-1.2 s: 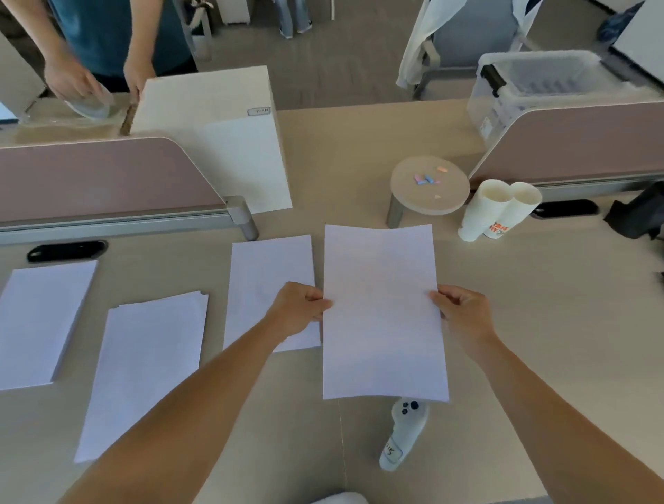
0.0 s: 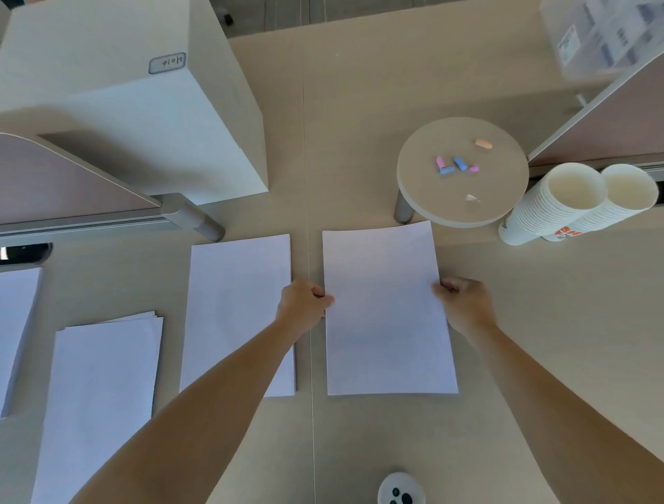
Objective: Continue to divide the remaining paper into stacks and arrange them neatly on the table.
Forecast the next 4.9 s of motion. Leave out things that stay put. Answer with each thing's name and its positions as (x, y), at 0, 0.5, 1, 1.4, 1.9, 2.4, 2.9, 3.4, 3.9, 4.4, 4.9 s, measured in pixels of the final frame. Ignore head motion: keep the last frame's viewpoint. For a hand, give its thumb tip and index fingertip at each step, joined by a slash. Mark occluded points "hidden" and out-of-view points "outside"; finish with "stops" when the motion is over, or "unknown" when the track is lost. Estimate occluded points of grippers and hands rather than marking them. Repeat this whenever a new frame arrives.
stack of white paper: (99, 405) (99, 405) (99, 405) (93, 413) (103, 415) outside outside outside (1, 463) outside outside
left hand: (329, 298)/(324, 309) (286, 336)/(278, 360) (94, 393)/(92, 406) (49, 394)/(59, 404) (58, 401)/(61, 406) outside outside outside outside outside outside
right hand: (434, 284)/(429, 290) (404, 324)/(402, 334) (170, 410)/(178, 417) (116, 410)/(114, 423) (107, 401)/(130, 407) (11, 383)/(12, 378) outside outside (34, 465)/(9, 460) outside outside

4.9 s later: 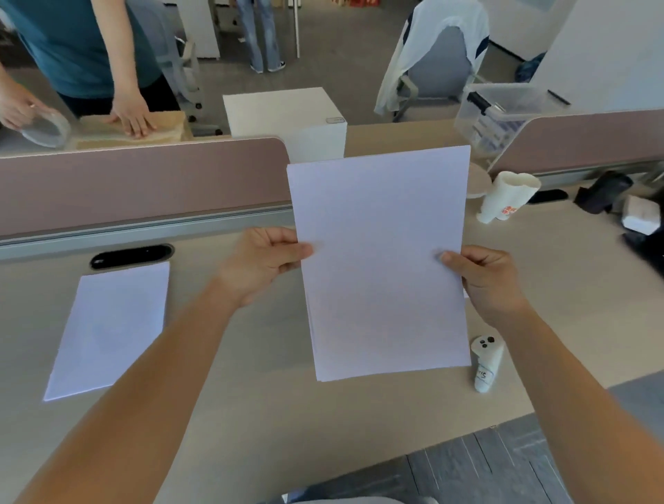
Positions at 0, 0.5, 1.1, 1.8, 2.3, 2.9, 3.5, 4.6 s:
stack of white paper: (384, 265) outside outside (639, 265) (638, 276) (660, 238) (636, 235) (581, 231)
left hand: (312, 252)/(316, 245) (589, 292)/(596, 293) outside/(651, 288) (596, 278)/(597, 267) (603, 274)/(582, 280) (603, 245)/(606, 246) (593, 237)/(598, 238) (550, 231)/(555, 233)
right hand: (439, 252)/(441, 267) outside outside (652, 275)/(659, 271) (654, 286)/(659, 277) outside (655, 230)/(663, 241) (592, 225)/(597, 231)

